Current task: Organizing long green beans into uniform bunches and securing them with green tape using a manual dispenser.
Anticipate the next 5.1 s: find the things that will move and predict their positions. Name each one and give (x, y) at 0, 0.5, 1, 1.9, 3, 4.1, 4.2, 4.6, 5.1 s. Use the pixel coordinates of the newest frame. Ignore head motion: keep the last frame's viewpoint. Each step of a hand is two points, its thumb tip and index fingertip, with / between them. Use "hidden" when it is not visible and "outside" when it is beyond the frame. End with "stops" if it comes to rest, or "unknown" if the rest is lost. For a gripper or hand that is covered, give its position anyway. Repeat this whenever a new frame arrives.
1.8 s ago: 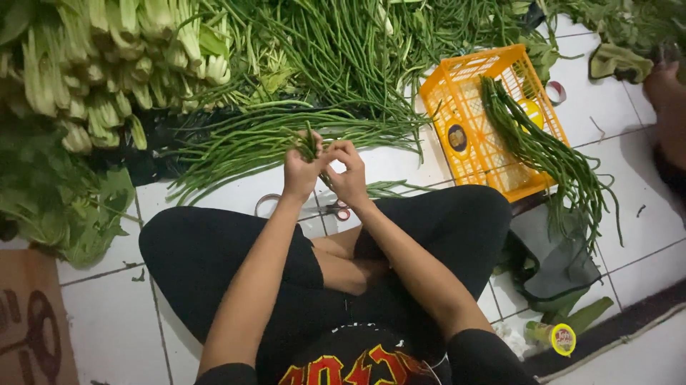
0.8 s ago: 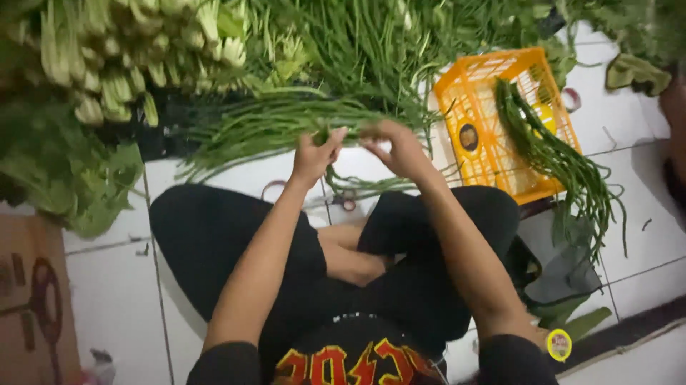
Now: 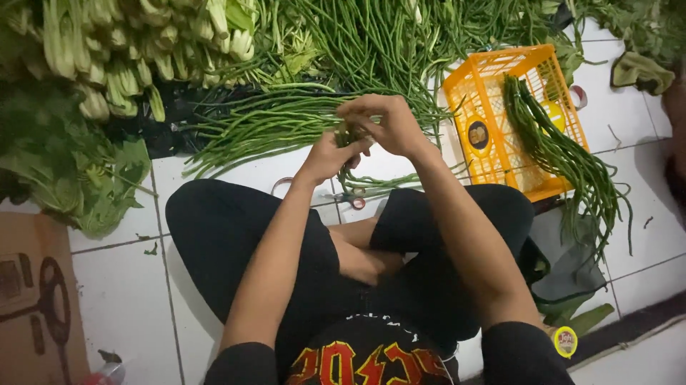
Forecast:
small bunch of long green beans: (348, 178) (349, 176) (348, 172) (367, 157) (357, 169) (381, 172) (385, 176) (409, 180) (415, 184)
left hand: (368, 141)/(365, 147) (356, 130)/(366, 129) (336, 112)/(347, 131) (335, 122)/(338, 111) (352, 136)/(358, 145) (318, 111)/(319, 142) (338, 121)/(336, 149) (350, 140)/(350, 161) (341, 127)/(341, 159)
right hand: (347, 119)/(337, 109) (347, 119)/(346, 113) (344, 123)/(339, 98) (374, 165)/(376, 156) (338, 129)/(337, 124) (406, 185)/(406, 165) (384, 168)/(384, 142) (339, 152)/(333, 134) (348, 174)/(370, 126)

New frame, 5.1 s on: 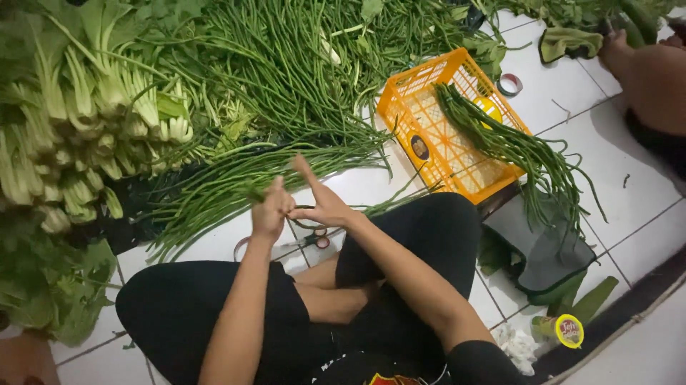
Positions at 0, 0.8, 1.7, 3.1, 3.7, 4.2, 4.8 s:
small bunch of long green beans: (359, 210) (354, 199) (342, 206) (365, 232) stops
roll of green tape: (242, 250) (242, 250) (242, 250) (287, 227) (291, 219) stops
left hand: (276, 176)/(285, 205) (266, 176)/(280, 198) (255, 199)/(224, 182) (306, 228)/(286, 208) (301, 233)/(278, 204) (300, 227)/(276, 197) (300, 227)/(278, 198)
right hand: (289, 220)/(300, 169) (390, 207)/(384, 183) (313, 234)/(302, 226) (305, 204)/(301, 200) (304, 211)/(300, 199) (307, 200)/(304, 191) (305, 215)/(302, 194)

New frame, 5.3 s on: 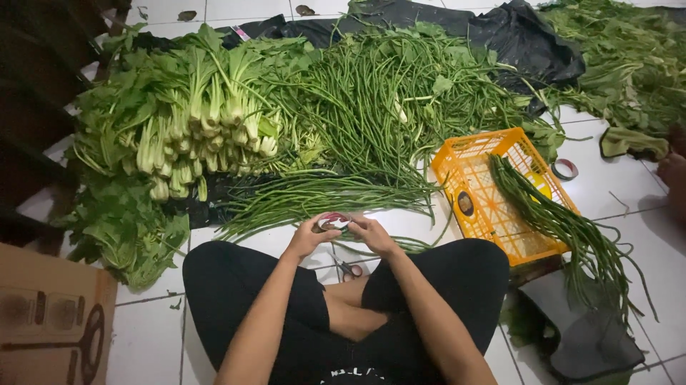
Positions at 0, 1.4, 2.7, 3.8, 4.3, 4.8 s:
roll of green tape: (333, 224) (340, 227) (343, 233) stops
left hand: (342, 232)/(332, 213) (349, 247)/(333, 217) (351, 251)/(344, 220) stops

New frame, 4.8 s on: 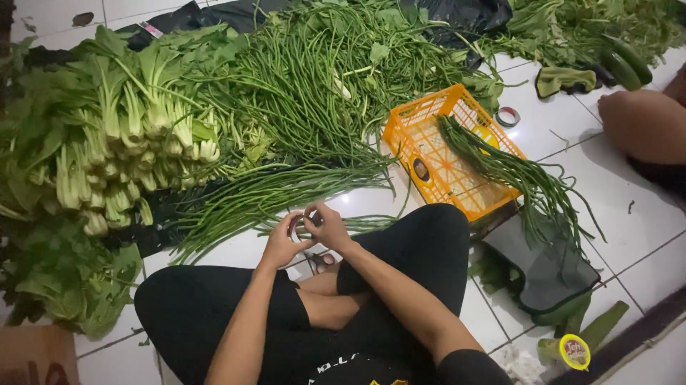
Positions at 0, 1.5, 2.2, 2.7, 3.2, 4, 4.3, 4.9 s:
right hand: (304, 221)/(305, 214) (307, 225)/(306, 212) (305, 222)/(306, 211) (303, 223)/(306, 213) (314, 224)/(307, 216) (317, 229)/(318, 225) stops

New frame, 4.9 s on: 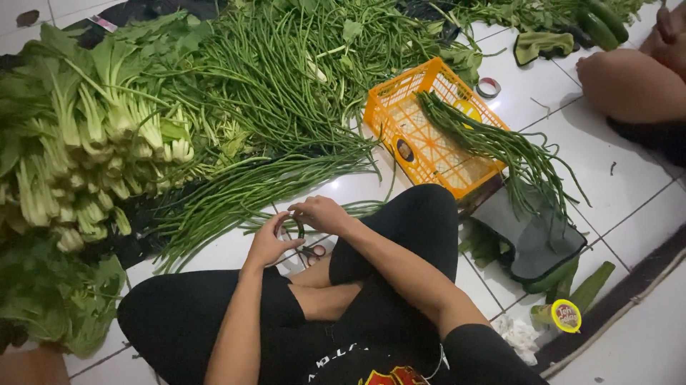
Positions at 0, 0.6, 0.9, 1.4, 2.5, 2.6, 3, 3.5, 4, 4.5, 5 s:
roll of green tape: (289, 228) (290, 225) (287, 218) (280, 212) (277, 215) (277, 216) (278, 216) (282, 216) (288, 219) (283, 213) (290, 220)
left hand: (305, 243)/(289, 214) (305, 240)/(288, 212) (301, 233)/(283, 203) (295, 228)/(279, 191) (294, 228)/(277, 194) (295, 228)/(277, 194) (294, 227)/(274, 194) (297, 226)/(277, 192) (304, 232)/(286, 198) (301, 222)/(281, 196) (306, 237)/(289, 206)
right hand: (300, 218)/(296, 214) (298, 216)/(298, 212) (294, 209)/(291, 202) (290, 202)/(282, 193) (286, 199)/(278, 190) (285, 199)/(278, 191) (287, 200)/(277, 191) (289, 206)/(286, 199) (289, 203)/(291, 203) (290, 188)/(291, 190) (291, 196)/(290, 182)

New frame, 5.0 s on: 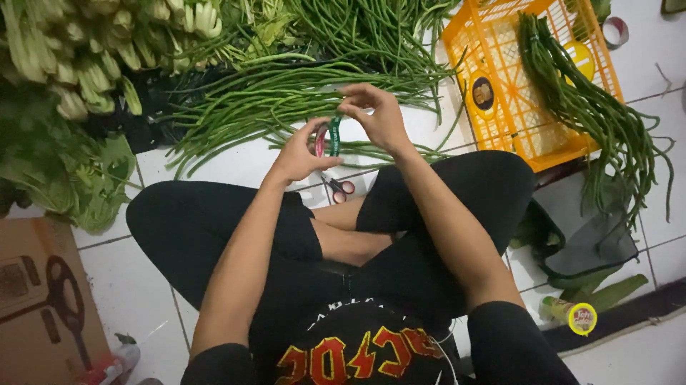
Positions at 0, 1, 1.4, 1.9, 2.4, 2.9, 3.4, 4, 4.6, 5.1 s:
roll of green tape: (328, 139) (318, 136) (342, 165) (310, 147) (306, 141) (307, 139) (318, 145) stops
scissors with red and black handles: (336, 186) (336, 186) (336, 186) (329, 185) (332, 182) (379, 126) (374, 128) (356, 130) stops
left hand: (341, 164)/(329, 120) (338, 145)/(321, 117) (348, 172)/(350, 146) (325, 147)/(317, 116) (318, 141)/(307, 107) (318, 140)/(310, 106) (331, 148)/(325, 115) (333, 150)/(331, 116) stops
right hand: (338, 111)/(341, 93) (342, 98)/(351, 86) (350, 97)/(357, 87) (340, 196)/(340, 183) (346, 178)/(344, 175) (383, 144)/(382, 130) (387, 138)/(372, 125) (375, 140)/(359, 133) (368, 142)/(355, 130) (368, 138)/(358, 130)

